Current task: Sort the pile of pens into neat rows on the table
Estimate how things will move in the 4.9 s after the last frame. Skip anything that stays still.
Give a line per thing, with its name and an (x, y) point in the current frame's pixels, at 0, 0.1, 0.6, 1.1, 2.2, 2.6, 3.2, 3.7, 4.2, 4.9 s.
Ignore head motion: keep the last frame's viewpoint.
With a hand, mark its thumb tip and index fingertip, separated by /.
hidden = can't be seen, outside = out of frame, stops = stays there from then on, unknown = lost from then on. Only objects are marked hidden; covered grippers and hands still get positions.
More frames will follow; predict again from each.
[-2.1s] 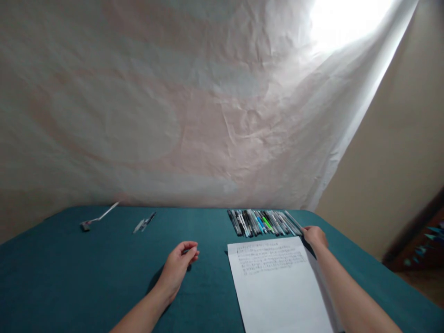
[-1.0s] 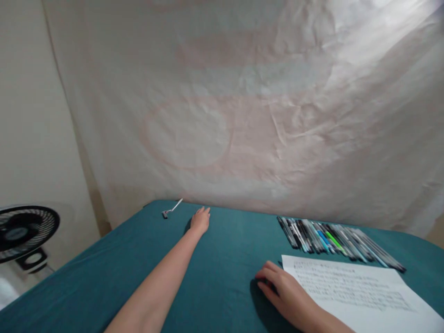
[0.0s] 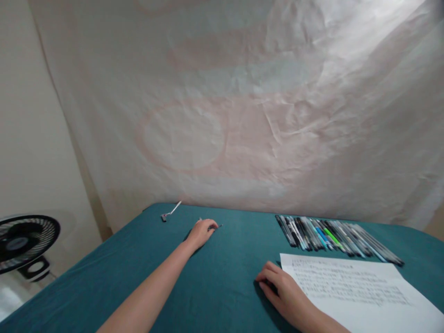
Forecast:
black and clear pen: (212, 226) (211, 228) (214, 230) (217, 234) (256, 276) (255, 276) (259, 264) (258, 264) (256, 268) (254, 267)
left hand: (216, 230)/(219, 226) (216, 233)/(217, 219) (216, 233)/(220, 229) (217, 235)/(218, 236) (262, 279)/(266, 279) (260, 271)/(263, 273) (257, 266)/(261, 267) (259, 269)/(262, 271) stops
right hand: (264, 283)/(258, 286) (264, 283)/(258, 285) (263, 284)/(257, 286) (265, 282)/(258, 285) (270, 281)/(266, 279) (269, 281)/(267, 278) (286, 251)/(283, 252) (285, 259)/(284, 259) (278, 267)/(276, 269) (268, 278)/(264, 273)

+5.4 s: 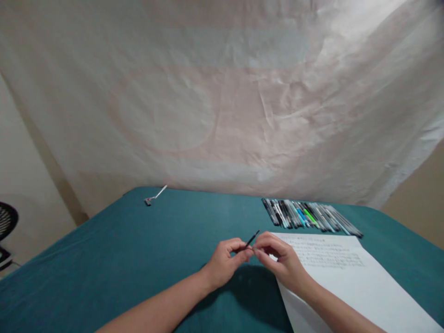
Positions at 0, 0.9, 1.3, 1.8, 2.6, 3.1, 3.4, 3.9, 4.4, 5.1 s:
black and clear pen: (246, 245) (248, 249) (248, 249) (244, 247) (226, 229) (236, 238) (236, 240) (239, 241) stops
translucent pen barrel: hidden hidden hidden hidden (247, 231) (266, 215) (266, 215) (252, 228) (251, 232) (252, 236)
left hand: (252, 251)/(252, 259) (255, 256)/(258, 256) (254, 256)/(257, 256) (251, 251)/(255, 253) (231, 230)/(237, 229) (241, 241)/(247, 240) (243, 242)/(248, 243) (245, 246)/(247, 250) stops
right hand: (258, 252)/(255, 252) (273, 233)/(275, 237) (273, 233)/(276, 237) (259, 245)/(260, 246) (253, 234)/(251, 234) (264, 222)/(261, 219) (264, 222)/(262, 218) (251, 236)/(247, 230) (248, 240)/(246, 239) (259, 228)/(260, 235)

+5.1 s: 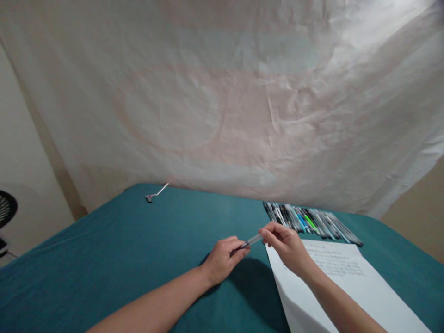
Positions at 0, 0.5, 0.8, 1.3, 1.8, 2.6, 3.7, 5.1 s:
black and clear pen: (243, 245) (243, 246) (245, 248) (245, 247) (244, 246) (244, 241) (252, 242) (259, 248)
translucent pen barrel: (255, 240) (255, 238) (257, 244) (256, 242) (254, 243) (257, 237) (262, 228) (260, 230)
left hand: (249, 251)/(251, 254) (248, 249)/(250, 252) (250, 254)/(248, 260) (248, 253)/(245, 259) (247, 251)/(244, 258) (246, 247)/(244, 238) (252, 256)/(254, 239) (260, 278)/(266, 260)
right hand: (263, 232)/(262, 239) (267, 235)/(261, 234) (264, 234)/(268, 249) (265, 238)/(267, 249) (264, 240)/(265, 246) (267, 233)/(269, 247) (260, 241)/(254, 229) (259, 247)/(253, 235)

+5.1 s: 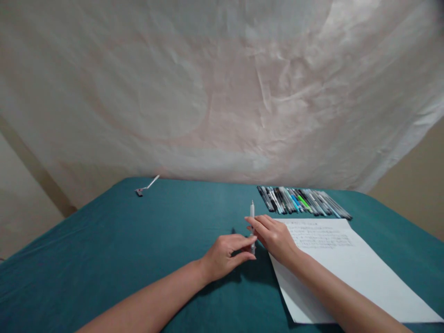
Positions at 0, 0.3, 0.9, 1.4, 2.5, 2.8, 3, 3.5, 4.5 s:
black and clear pen: (253, 231) (253, 231) (263, 221) (355, 223) (376, 238) (373, 239) (376, 240) (376, 239) (380, 240)
translucent pen barrel: (253, 214) (253, 214) (259, 209) (336, 224) (353, 240) (352, 240) (354, 242) (353, 241) (357, 241)
left hand: (253, 260)/(260, 242) (255, 261)/(259, 242) (257, 264)/(256, 226) (277, 294)/(288, 266) (284, 281)/(295, 264) (284, 282)/(294, 264) unknown
right hand: (253, 230)/(246, 219) (253, 231)/(246, 220) (259, 219)/(254, 212) (331, 220)/(330, 222) (350, 236)/(354, 243) (347, 237)/(352, 243) (349, 238)/(354, 244) stops

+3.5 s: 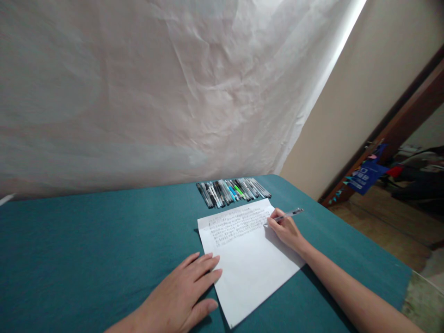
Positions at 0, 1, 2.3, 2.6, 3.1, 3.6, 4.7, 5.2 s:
black and clear pen: (285, 216) (287, 217) (190, 248) (195, 238) (265, 184) (263, 188) (259, 190) (259, 190)
translucent pen barrel: (273, 222) (276, 221) (188, 226) (195, 217) (260, 179) (258, 183) hidden hidden
handwritten sheet of paper: (246, 249) (246, 249) (246, 249) (246, 249) (246, 249) (246, 249) (267, 256) (268, 261)
left hand: (215, 305)/(227, 272) (216, 306)/(228, 274) (200, 292)/(206, 262) (204, 294)/(209, 258) (204, 288)/(208, 270) (203, 284)/(207, 274) (196, 284)/(202, 276) (196, 283)/(203, 275)
right hand: (270, 219)/(273, 224) (272, 218)/(275, 223) (200, 232)/(196, 215) (195, 231)/(198, 240) (261, 184)/(263, 184) (264, 185)/(264, 187) (261, 217)/(262, 223) (241, 208)/(241, 201)

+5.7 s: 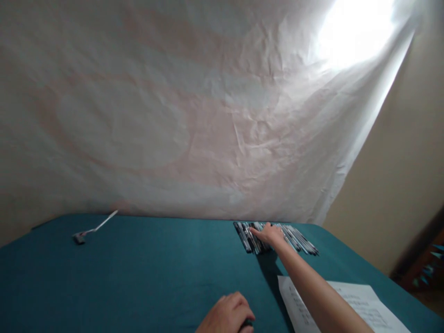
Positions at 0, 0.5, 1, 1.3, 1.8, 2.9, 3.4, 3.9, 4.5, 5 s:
bunch of assorted pens: (258, 237) (258, 237) (253, 238) (255, 239) (262, 242) (209, 293) (192, 297) (97, 245) (93, 266) (95, 267)
left hand: outside/(255, 324) outside/(255, 325) outside/(254, 326) outside/(254, 326) outside/(254, 327) (213, 264)/(220, 268) (204, 263)/(206, 269) (124, 236)/(120, 233) (135, 244)/(107, 238) (137, 237)/(128, 226)

